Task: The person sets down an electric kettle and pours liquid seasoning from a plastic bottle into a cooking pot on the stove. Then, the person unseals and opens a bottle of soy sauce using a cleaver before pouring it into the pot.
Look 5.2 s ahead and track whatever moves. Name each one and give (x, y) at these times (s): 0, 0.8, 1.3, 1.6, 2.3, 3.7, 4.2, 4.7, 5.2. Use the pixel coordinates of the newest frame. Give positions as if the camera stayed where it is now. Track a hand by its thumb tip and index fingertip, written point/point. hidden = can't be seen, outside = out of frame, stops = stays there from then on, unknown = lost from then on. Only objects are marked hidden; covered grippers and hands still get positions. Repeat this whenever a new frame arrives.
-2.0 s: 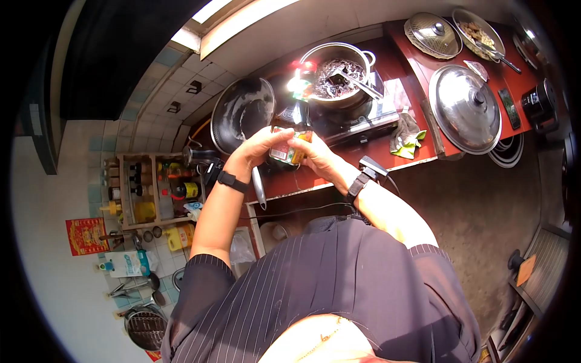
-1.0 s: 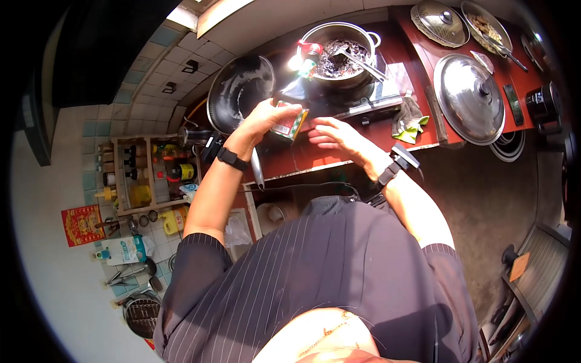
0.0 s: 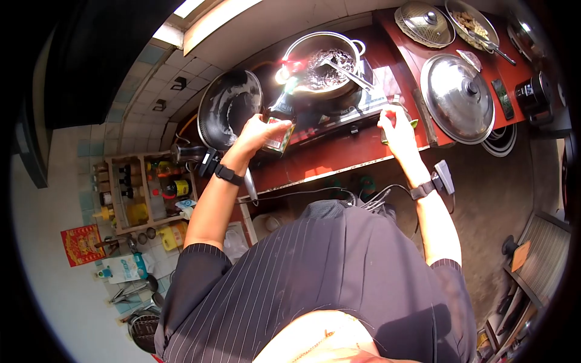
soy sauce bottle with red cap: (282, 112) (275, 111) (273, 108) (272, 109) (270, 112) (271, 109) stops
metal ladle: (347, 74) (340, 77) (337, 69) (349, 76) (356, 75) (330, 68) (350, 76) stops
left hand: (288, 125)/(282, 123) (284, 123)/(278, 122) (284, 124)/(273, 121) (281, 123)/(267, 124) (283, 127)/(254, 119) (284, 123)/(260, 122) (283, 120)/(254, 115) (282, 120)/(248, 110) (282, 123)/(247, 114)
right hand: (381, 118)/(384, 111) (371, 86)/(367, 80) (360, 79)/(359, 75) (377, 94)/(375, 90) (383, 84)/(387, 82) (349, 72)/(349, 63) (381, 83)/(379, 73) (385, 86)/(383, 73) (382, 87)/(383, 74)

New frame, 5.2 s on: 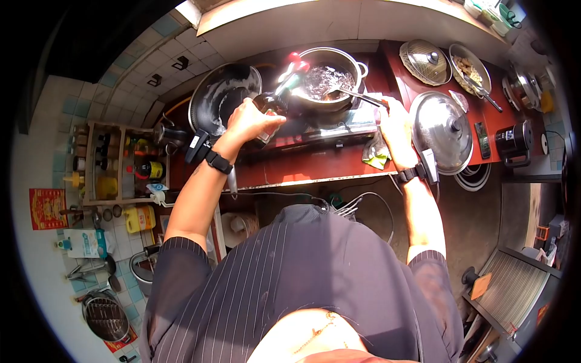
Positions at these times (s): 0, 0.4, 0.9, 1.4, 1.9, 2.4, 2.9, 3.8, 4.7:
soy sauce bottle with red cap: (271, 103) (275, 104) (280, 106) (284, 106) (286, 107) (289, 101) (299, 90) (216, 185) (174, 246)
metal ladle: (358, 95) (358, 95) (358, 97) (359, 98) (358, 97) (356, 96) (355, 95) (336, 94) (336, 94)
right hand: (381, 109)/(383, 98) (381, 109)/(384, 97) (380, 109)/(382, 98) (382, 109)/(382, 100) (382, 108)/(382, 100) (381, 109)/(381, 100) (381, 110)/(377, 103) (230, 225)/(226, 186) (198, 257)/(191, 230)

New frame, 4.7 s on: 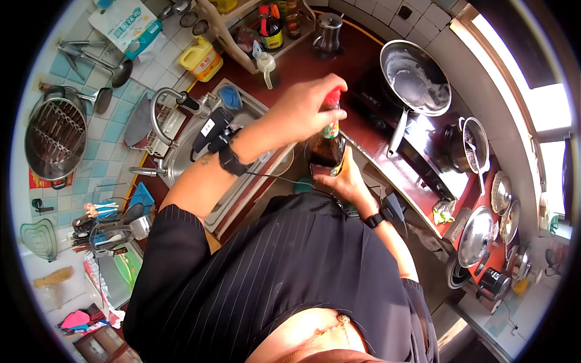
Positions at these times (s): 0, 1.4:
soy sauce bottle with red cap: (327, 145) (300, 58)
left hand: (343, 114)/(344, 87) (301, 36)/(281, 26)
right hand: (317, 176)/(335, 143) (427, 257)/(429, 254)

